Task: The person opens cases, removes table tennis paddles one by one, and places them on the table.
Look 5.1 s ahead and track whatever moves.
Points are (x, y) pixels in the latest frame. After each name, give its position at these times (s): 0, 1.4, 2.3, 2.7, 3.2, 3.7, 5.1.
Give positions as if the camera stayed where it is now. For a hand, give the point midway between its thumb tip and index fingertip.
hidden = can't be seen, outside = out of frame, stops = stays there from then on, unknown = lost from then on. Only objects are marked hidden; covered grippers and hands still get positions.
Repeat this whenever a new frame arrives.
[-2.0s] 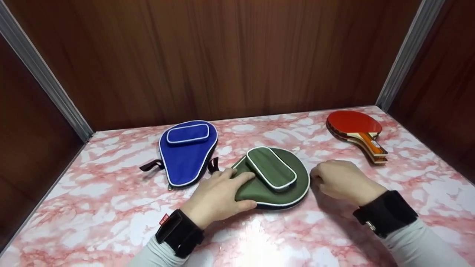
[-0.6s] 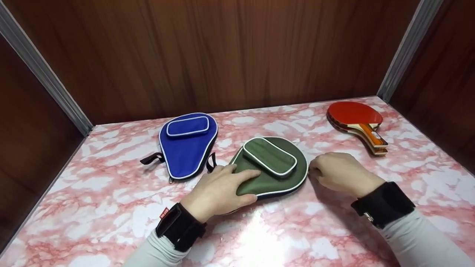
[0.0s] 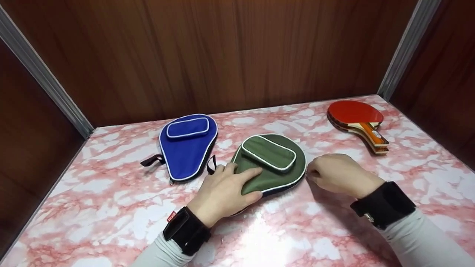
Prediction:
left hand: (265, 177) (268, 192) (277, 188) (275, 191) (277, 191) (278, 190) (279, 180)
right hand: (316, 176) (315, 174) (308, 179) (308, 179) (305, 181) (304, 183) (298, 187)

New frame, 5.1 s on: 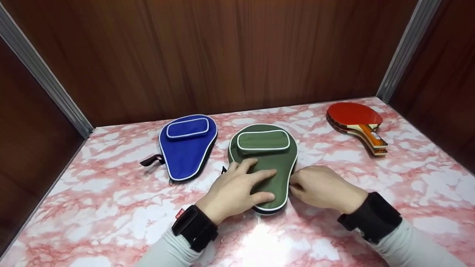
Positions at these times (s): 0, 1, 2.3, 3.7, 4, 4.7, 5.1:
left hand: (279, 180) (281, 170) (282, 178) unknown
right hand: (297, 187) (301, 184) (311, 178) (312, 201) (311, 203) (296, 210) (287, 208)

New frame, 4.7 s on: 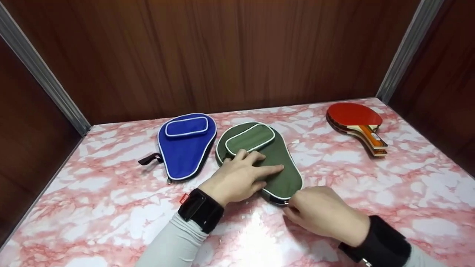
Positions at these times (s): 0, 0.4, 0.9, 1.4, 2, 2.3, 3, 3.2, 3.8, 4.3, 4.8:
green paddle case: (261, 159) (261, 159) (261, 159) (261, 159) (264, 158) (264, 157) (263, 154) (260, 157) (238, 166) (234, 167) (233, 168)
red paddle with purple striped handle: hidden hidden hidden hidden hidden hidden (284, 149) (284, 149) (284, 149) (284, 149) (258, 147)
left hand: (279, 172) (278, 172) (279, 171) (287, 166) (284, 168) (282, 166) (271, 165) (262, 157) (224, 163) (206, 162) (213, 167)
right hand: (296, 210) (287, 208) (279, 207) (312, 173) (310, 159) (311, 164) (305, 168) (303, 169) (294, 169) (287, 164) (270, 170)

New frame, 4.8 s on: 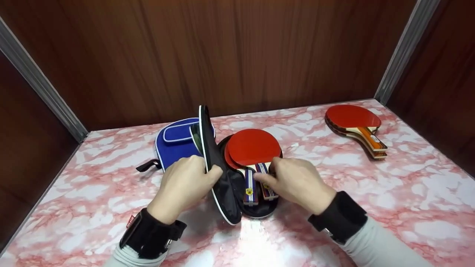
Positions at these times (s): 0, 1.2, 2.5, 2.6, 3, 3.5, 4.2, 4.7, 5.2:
red paddle with purple striped handle: (257, 157) (264, 153) (303, 132) (302, 133) (302, 135) (303, 135) (302, 140) stops
red paddle with purple striped handle: (241, 165) (241, 165) (241, 165) (241, 165) (241, 165) (241, 165) (249, 162) (255, 161) (261, 157)
right hand: (270, 175) (285, 176) (318, 150) (318, 150) (318, 155) (314, 156) (257, 186) (272, 184) (282, 180)

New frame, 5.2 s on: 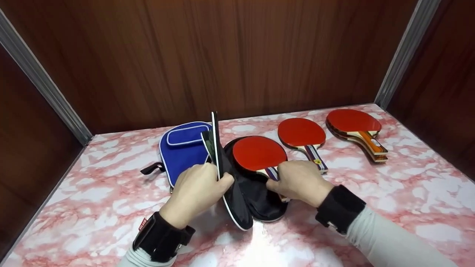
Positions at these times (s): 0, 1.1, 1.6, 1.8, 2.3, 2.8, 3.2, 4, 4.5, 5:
green paddle case: (240, 179) (244, 178) (244, 178) (244, 178) (254, 170) (260, 167) (260, 170) (259, 175) (258, 170) (252, 155)
red paddle with purple striped handle: (264, 160) (308, 133) stops
left hand: (223, 181) (223, 181) (223, 181) (223, 181) (253, 174) (274, 178) (277, 181) (283, 202) (281, 206) (272, 183)
right hand: (284, 183) (320, 155) (319, 156) (320, 156) (320, 149) (323, 149) (321, 145) (316, 141) stops

